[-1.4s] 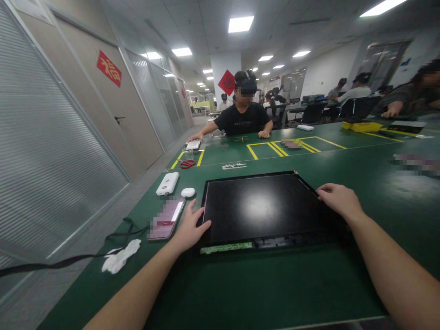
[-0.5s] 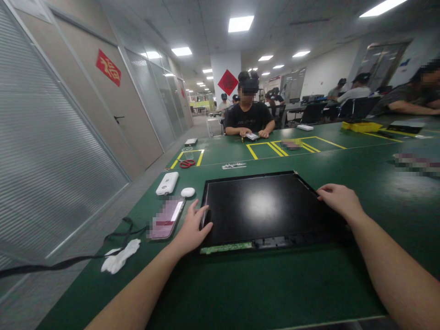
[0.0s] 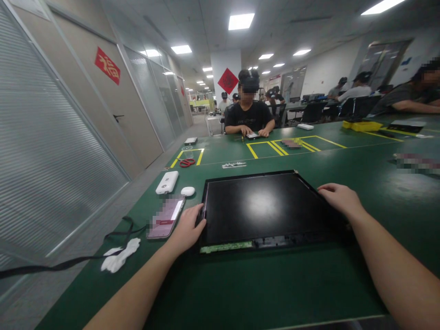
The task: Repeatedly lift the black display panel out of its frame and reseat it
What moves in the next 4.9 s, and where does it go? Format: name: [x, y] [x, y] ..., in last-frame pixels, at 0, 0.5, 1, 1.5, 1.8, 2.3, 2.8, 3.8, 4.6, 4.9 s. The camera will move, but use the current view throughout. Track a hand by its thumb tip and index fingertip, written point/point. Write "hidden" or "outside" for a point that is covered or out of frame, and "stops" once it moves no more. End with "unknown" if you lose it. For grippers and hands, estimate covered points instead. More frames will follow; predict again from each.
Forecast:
left hand: [204, 219]/[205, 206] [202, 219]/[205, 207] [200, 219]/[207, 206] [202, 215]/[202, 202] [202, 215]/[200, 203] [201, 212]/[199, 203] [204, 212]/[196, 200] [209, 213]/[207, 202] [210, 213]/[209, 201] unknown

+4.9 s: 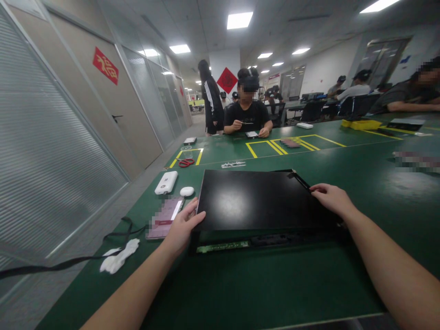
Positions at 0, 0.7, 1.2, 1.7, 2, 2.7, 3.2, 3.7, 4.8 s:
black display panel: [261, 198] [260, 193] [260, 194] [257, 190] [261, 185] [290, 174] [322, 173] [361, 173] hidden
right hand: [313, 193]/[310, 192] [311, 189]/[311, 190] [311, 188]/[310, 191] [314, 185]/[314, 184] [324, 181]/[316, 175] [349, 179]/[350, 173] unknown

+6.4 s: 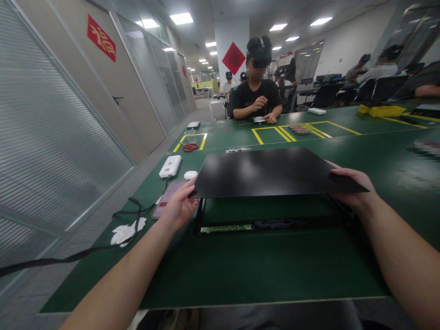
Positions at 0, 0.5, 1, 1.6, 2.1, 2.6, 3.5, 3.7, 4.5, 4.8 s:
black display panel: [267, 171] [261, 178] [260, 180] [264, 182] [265, 183] [266, 186] [267, 188] stops
left hand: [196, 187]/[198, 176] [195, 194]/[197, 178] [200, 200]/[197, 182] [205, 200]/[202, 184] [207, 202]/[203, 186] [208, 206]/[204, 190] [212, 207]/[205, 196] [210, 207]/[205, 197] [212, 210]/[210, 200] [212, 210]/[209, 199]
right hand: [328, 172]/[315, 160] [327, 172]/[321, 172] [327, 172]/[334, 164] [330, 171]/[338, 166] unknown

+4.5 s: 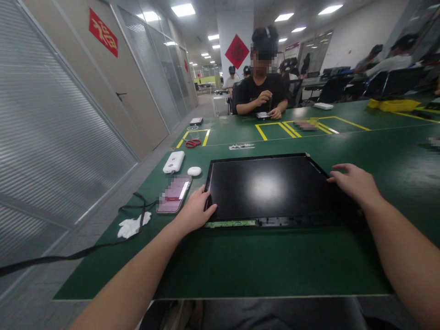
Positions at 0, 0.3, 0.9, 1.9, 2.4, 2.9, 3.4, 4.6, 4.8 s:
left hand: [215, 206]/[213, 196] [215, 205]/[212, 195] [215, 205]/[211, 194] [212, 202]/[206, 192] [206, 198]/[207, 192] [204, 193]/[208, 186] [208, 196]/[207, 183] [211, 192]/[201, 179] [211, 191]/[202, 179]
right hand: [333, 175]/[331, 170] [332, 176]/[328, 173] [335, 174]/[331, 174] [327, 181]/[325, 180] stops

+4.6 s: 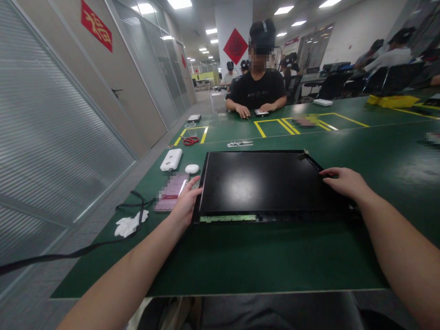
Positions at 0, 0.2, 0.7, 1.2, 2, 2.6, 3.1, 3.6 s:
black display panel: [267, 180] [267, 179] [266, 180] [267, 182] [267, 180] [266, 175] [266, 173] [280, 161]
left hand: [208, 190]/[199, 177] [209, 188]/[199, 177] [208, 192]/[212, 182] [219, 194]/[213, 187] [218, 194]/[212, 186] [216, 192]/[212, 183] [213, 190]/[208, 177] [211, 188]/[207, 177]

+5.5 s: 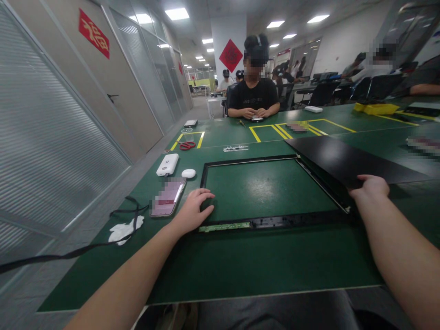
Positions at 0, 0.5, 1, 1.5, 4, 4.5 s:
black display panel: [349, 159] [350, 159] [346, 151] [293, 151] [260, 181] [262, 182]
left hand: [213, 207]/[216, 200] [211, 207]/[215, 200] [205, 203]/[212, 195] [193, 181]/[198, 180] [200, 198]/[197, 183] [204, 199]/[199, 185]
right hand: [354, 176]/[363, 173] [355, 176]/[365, 172] [368, 164]/[379, 165] [353, 158]/[342, 156] unknown

